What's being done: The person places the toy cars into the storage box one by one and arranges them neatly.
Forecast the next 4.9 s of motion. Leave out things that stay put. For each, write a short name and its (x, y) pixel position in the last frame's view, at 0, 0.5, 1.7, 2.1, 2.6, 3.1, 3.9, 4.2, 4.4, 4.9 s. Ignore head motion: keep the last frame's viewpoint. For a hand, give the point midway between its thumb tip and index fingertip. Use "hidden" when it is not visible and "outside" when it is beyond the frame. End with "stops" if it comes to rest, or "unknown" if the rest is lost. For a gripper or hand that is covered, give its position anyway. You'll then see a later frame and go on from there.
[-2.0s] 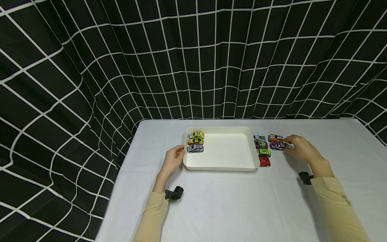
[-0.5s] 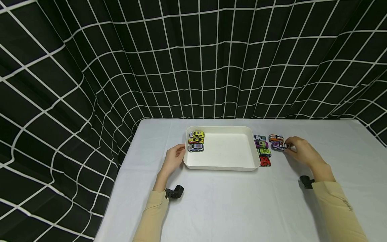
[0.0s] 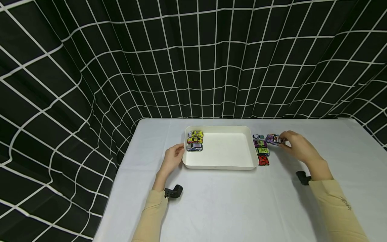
purple and white toy car: (274, 140) (263, 140) (229, 143) (218, 144) (208, 148) (202, 152) (197, 153) (196, 154) (195, 154) (193, 154)
right hand: (284, 143) (274, 142) (237, 145) (226, 146) (216, 150) (211, 153) (204, 152) (203, 154) stops

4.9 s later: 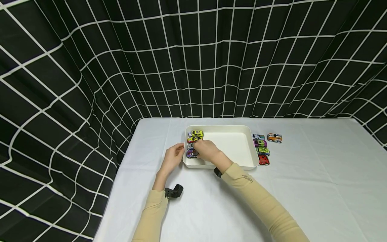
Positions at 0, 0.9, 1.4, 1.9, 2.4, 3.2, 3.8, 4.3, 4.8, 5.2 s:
orange and white toy car: (275, 138) (275, 138) (275, 138) (275, 138) (275, 138) (274, 138) (274, 138) (274, 138) (270, 134) (259, 135)
right hand: (201, 154) (220, 144) (241, 139) (264, 136) (277, 135) (281, 136) (281, 137) (281, 138) (276, 136) (266, 137)

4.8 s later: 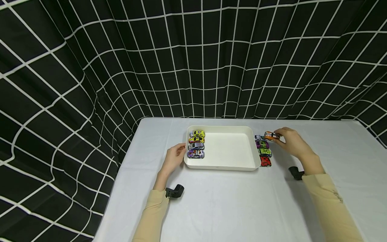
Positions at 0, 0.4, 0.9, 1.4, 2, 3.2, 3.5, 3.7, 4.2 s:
orange and white toy car: (272, 136) (262, 136) (247, 140) (230, 146) (212, 154) (196, 160) stops
right hand: (278, 137) (268, 138) (253, 141) (236, 147) (218, 155) (201, 162) stops

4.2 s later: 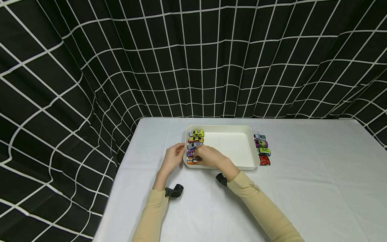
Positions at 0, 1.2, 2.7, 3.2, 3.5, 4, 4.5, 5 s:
red toy car: (265, 161) (265, 161) (265, 160) (264, 160) (265, 160) (267, 157) (265, 150) (254, 144)
right hand: (200, 163) (227, 155) (268, 160) (267, 160) (268, 160) (273, 158) (271, 151) (260, 146)

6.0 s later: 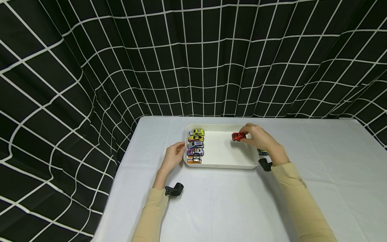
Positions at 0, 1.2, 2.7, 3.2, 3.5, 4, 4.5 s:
red toy car: (239, 136) (220, 136) (214, 133) stops
right hand: (244, 138) (225, 137) (219, 134) (218, 133) (220, 133) (226, 128) (241, 127)

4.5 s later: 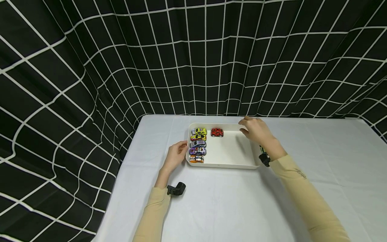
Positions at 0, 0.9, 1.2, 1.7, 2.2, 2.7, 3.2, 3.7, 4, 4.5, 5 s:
lime green toy car: (268, 151) (268, 151) (268, 151) (268, 151) (269, 151) (270, 145) (266, 138) (254, 135) (244, 135) (233, 137) (225, 138)
right hand: (244, 127) (268, 144) (270, 148) (270, 151) (272, 151) (276, 147) (272, 139) (260, 137) (250, 137) (238, 139) (232, 140)

